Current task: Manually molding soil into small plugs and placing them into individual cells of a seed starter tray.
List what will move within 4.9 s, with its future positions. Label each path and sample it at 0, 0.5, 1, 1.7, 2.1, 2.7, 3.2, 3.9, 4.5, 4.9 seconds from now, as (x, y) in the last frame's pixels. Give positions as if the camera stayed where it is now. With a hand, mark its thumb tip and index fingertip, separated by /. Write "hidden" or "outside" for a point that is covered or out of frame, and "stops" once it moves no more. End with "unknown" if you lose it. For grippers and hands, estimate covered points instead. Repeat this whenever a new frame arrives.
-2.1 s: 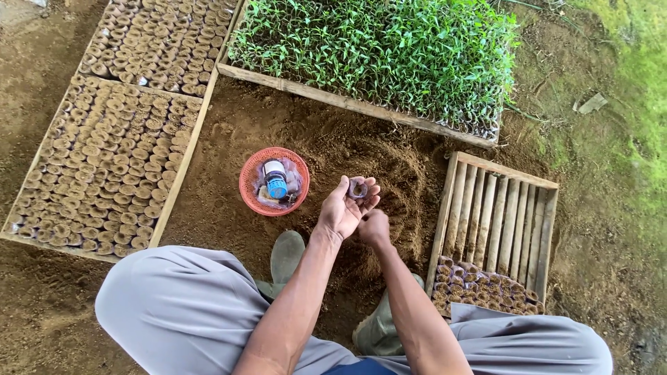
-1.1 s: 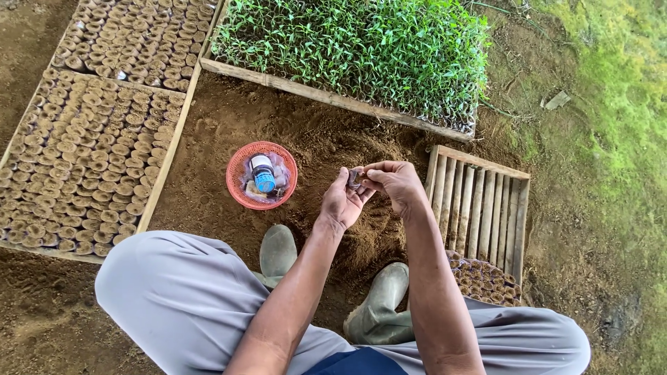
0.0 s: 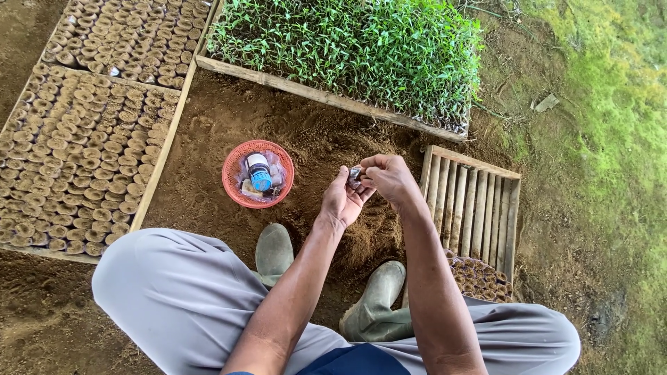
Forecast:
right hand: (370, 173)/(361, 164) (373, 186)/(361, 173) (373, 192)/(359, 171) (368, 178)/(368, 178) (379, 177)/(379, 174) (342, 220)/(342, 217) (383, 170)/(384, 165) (370, 167)/(365, 156) (377, 189)/(363, 166) (371, 182)/(366, 171)

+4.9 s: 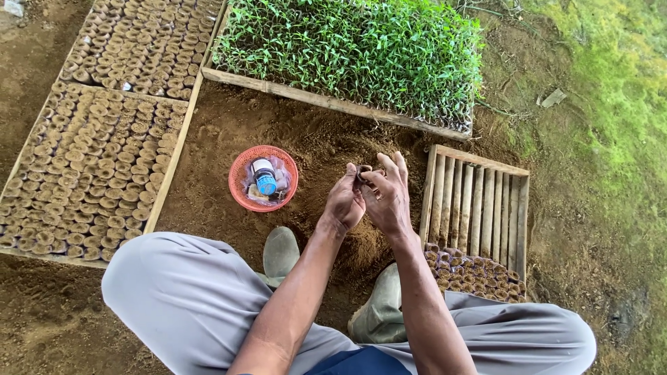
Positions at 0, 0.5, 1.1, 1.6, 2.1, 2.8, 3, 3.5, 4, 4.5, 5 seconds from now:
small plastic seedling sleeve with soil: (363, 176) (361, 181) (357, 187) (359, 184) (345, 179) (346, 177) (352, 179) (356, 178) (353, 180) (354, 178) (358, 178)
left hand: (346, 164)/(364, 167) (348, 165)/(365, 170) (340, 172)/(357, 180) (344, 167)/(367, 171) (333, 168)/(340, 160) (334, 170)/(344, 160) (339, 171)/(348, 161) (341, 169)/(352, 161) (338, 168)/(352, 164) (339, 167)/(353, 160) (345, 169)/(359, 166)
right hand: (368, 187)/(363, 176) (366, 187)/(360, 174) (361, 192)/(361, 178) (366, 185)/(361, 183) (374, 181)/(375, 176) (365, 199)/(365, 193) (374, 172)/(376, 166) (372, 169)/(365, 164) (373, 192)/(355, 169) (375, 193)/(361, 170) (360, 191)/(365, 179)

